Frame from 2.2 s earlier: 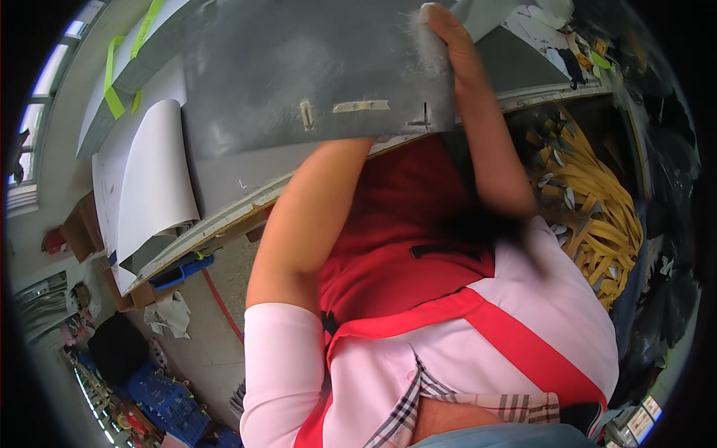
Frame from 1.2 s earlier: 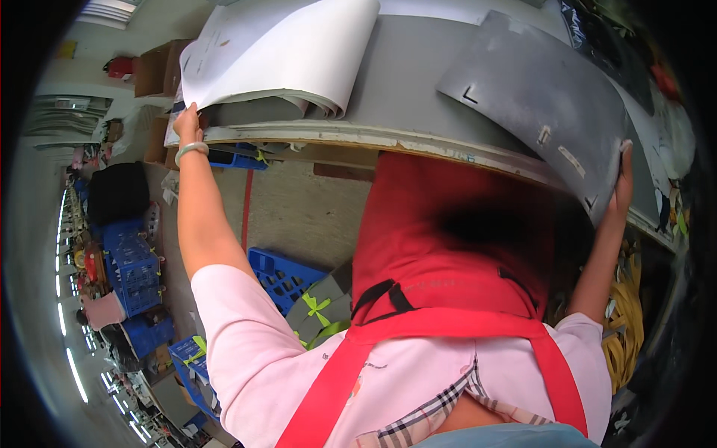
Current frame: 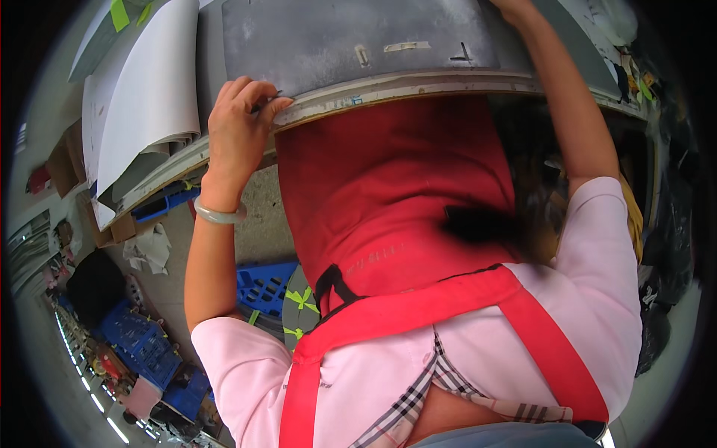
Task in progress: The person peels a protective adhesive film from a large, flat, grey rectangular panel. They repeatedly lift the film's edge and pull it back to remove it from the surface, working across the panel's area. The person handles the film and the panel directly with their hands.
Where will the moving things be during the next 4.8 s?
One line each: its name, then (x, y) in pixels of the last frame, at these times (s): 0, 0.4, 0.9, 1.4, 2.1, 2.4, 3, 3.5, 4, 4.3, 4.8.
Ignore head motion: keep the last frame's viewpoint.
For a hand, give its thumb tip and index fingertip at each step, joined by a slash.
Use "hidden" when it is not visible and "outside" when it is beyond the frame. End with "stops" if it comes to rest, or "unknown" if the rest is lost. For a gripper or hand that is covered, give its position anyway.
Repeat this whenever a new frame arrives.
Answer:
grey template panel with L-shaped slots: (356, 31) (359, 34) (360, 38) (357, 28) (358, 31) (340, 30) stops
small white chalk piece: hidden hidden hidden hidden hidden outside (459, 55) (466, 46) outside outside outside
left hand: (285, 101)/(270, 95) (287, 100)/(273, 93) (286, 102)/(272, 96) (280, 100)/(269, 94) (310, 76)/(299, 69) (407, 21)/(400, 19) (401, 15)/(397, 2) stops
right hand: outside outside outside outside outside outside (466, 54)/(465, 47) (469, 50)/(473, 46) outside outside outside

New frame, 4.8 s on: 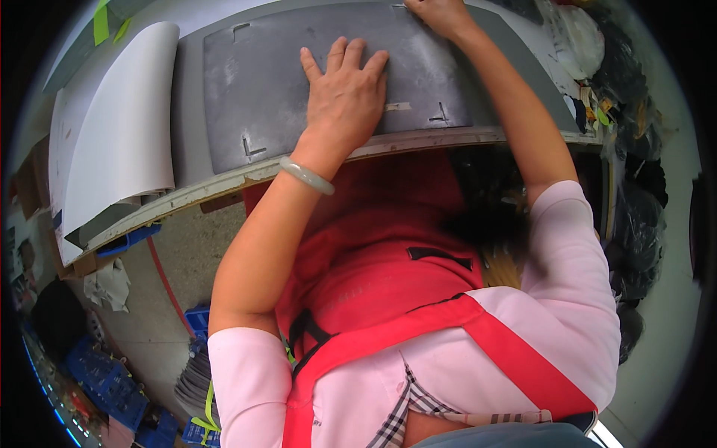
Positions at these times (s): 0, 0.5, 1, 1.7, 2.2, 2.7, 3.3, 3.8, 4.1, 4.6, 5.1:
grey template panel with L-shaped slots: (334, 78) (334, 78) (334, 78) (334, 78) (334, 78) (334, 78) (340, 73) (340, 63) (316, 66) (362, 56) (372, 36)
small white chalk piece: (402, 4) (287, 11) (248, 26) (250, 55) (260, 143) (256, 140) (445, 27) (465, 23) (488, 26) (526, 33) (562, 43)
flexible grey sheet with white backing: (192, 112) (192, 112) (192, 112) (192, 112) (192, 112) (192, 112) (192, 112) (192, 112) (192, 112) (263, 109) (232, 121)
left hand: (376, 74)/(378, 52) (380, 75)/(378, 53) (383, 76)/(381, 51) (388, 75)/(387, 53) (394, 78)/(380, 50) (395, 77)/(382, 51) (380, 70)/(374, 51) (436, 164)/(454, 153) (383, 139)/(376, 121) (365, 119)/(369, 107) (362, 25)/(363, 19)
right hand: outside (286, 10)/(290, 3) (247, 19)/(249, 16) (247, 52)/(255, 57) (255, 134)/(263, 127) (267, 127)/(270, 112) (443, 26)/(444, 25) (469, 32)/(460, 24) (494, 2)/outside (504, 29)/(492, 15) (556, 44)/(541, 27)

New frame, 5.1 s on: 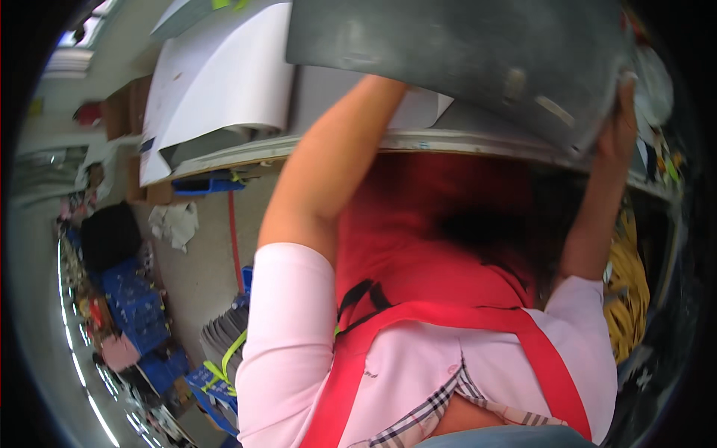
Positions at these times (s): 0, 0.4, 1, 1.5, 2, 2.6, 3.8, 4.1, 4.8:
grey template panel with L-shaped slots: (470, 50) (468, 35) (441, 77) (437, 81) (439, 91) (437, 93) (409, 80) stops
small white chalk piece: (629, 76) (604, 71) (536, 47) hidden hidden hidden (531, 55) (520, 103) (526, 116)
flexible grey sheet with white backing: (342, 99) (241, 73) (243, 83) stops
left hand: (461, 38)/(462, 34) (157, 101)/(159, 105) (181, 128)/(160, 121) (369, 128)/(366, 109) (367, 129)/(362, 118) (360, 130)/(357, 121) (479, 85)/(474, 83) (476, 82)/(474, 69) unknown
right hand: (622, 76)/(612, 59) (603, 69)/(585, 54) (536, 53)/(531, 51) (521, 47)/(524, 51) (521, 53)/(525, 57) (516, 54)/(519, 58) (533, 56)/(532, 54) (523, 103)/(522, 101) (525, 118)/(530, 116)

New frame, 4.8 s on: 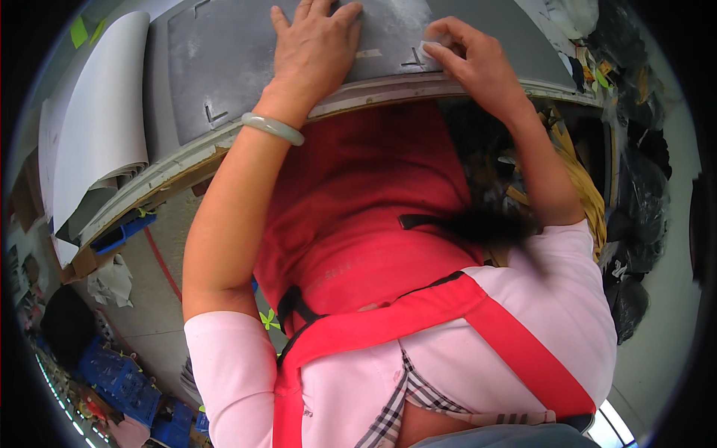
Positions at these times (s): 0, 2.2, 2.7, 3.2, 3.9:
small white chalk piece: (426, 47) outside (213, 2) (222, 101) (228, 100)
right hand: (426, 50)/(432, 46) outside outside (216, 94)/(228, 90) (227, 110)/(227, 89)

